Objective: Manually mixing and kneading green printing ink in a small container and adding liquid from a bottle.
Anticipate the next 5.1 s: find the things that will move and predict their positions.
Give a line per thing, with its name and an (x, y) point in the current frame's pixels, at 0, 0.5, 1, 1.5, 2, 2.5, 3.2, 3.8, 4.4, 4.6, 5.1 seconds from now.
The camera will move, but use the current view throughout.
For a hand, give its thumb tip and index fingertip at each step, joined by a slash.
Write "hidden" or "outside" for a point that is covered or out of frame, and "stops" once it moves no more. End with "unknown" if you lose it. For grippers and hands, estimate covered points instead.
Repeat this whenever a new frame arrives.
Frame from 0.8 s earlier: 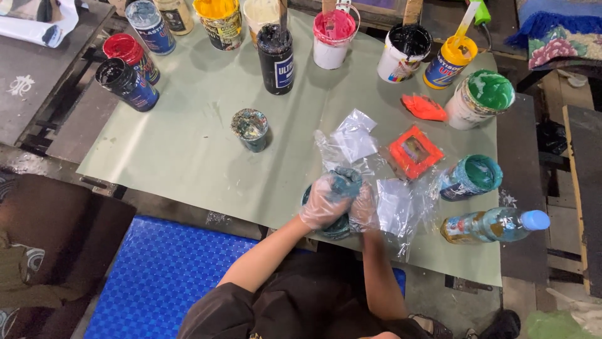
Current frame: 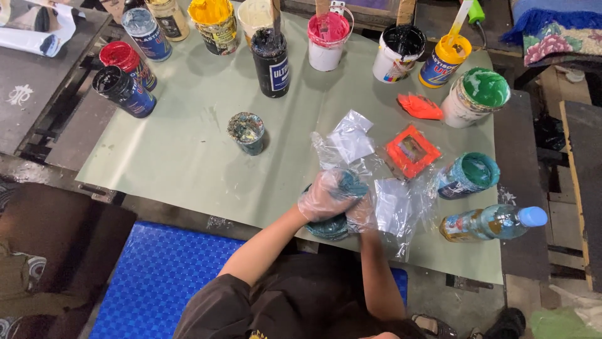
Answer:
ink-covered mixing stick: (349, 185) (329, 180) (320, 184) (327, 185) (350, 227) (358, 225) (350, 220) (349, 213) (352, 228) (357, 215) (348, 187)
left hand: (363, 192)/(355, 187) (343, 174)/(338, 177) (329, 181)/(326, 186) (337, 189)/(334, 185) (358, 240)/(361, 228) (354, 241)/(351, 221) (347, 227)/(346, 214) (349, 219)/(351, 210) (356, 239)/(356, 226) (357, 230)/(352, 206) (358, 196)/(351, 190)
right hand: (345, 182)/(340, 184) (342, 187)/(347, 185) (338, 183)/(345, 180) (345, 181)/(343, 173) (349, 188)/(354, 186) (361, 192)/(372, 187) (340, 199)/(357, 181) (331, 203)/(340, 177) (336, 182)/(338, 168) (334, 182)/(334, 165) (343, 197)/(349, 176)

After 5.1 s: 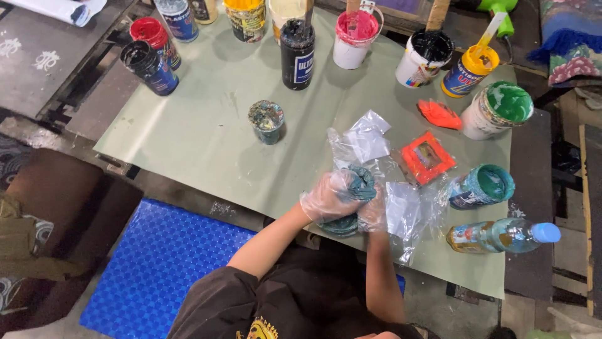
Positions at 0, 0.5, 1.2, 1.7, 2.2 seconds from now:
ink-covered mixing stick: (361, 188) (351, 201) (345, 199) (362, 229) (358, 229)
left hand: (370, 199)/(364, 192) (359, 217)/(360, 204) (349, 216)/(347, 198) (360, 243)/(359, 226) (351, 235)/(358, 223)
right hand: (354, 198)/(362, 178) (356, 191)/(364, 181) (354, 189)/(352, 182) (355, 182)/(351, 175) (364, 181)/(354, 173)

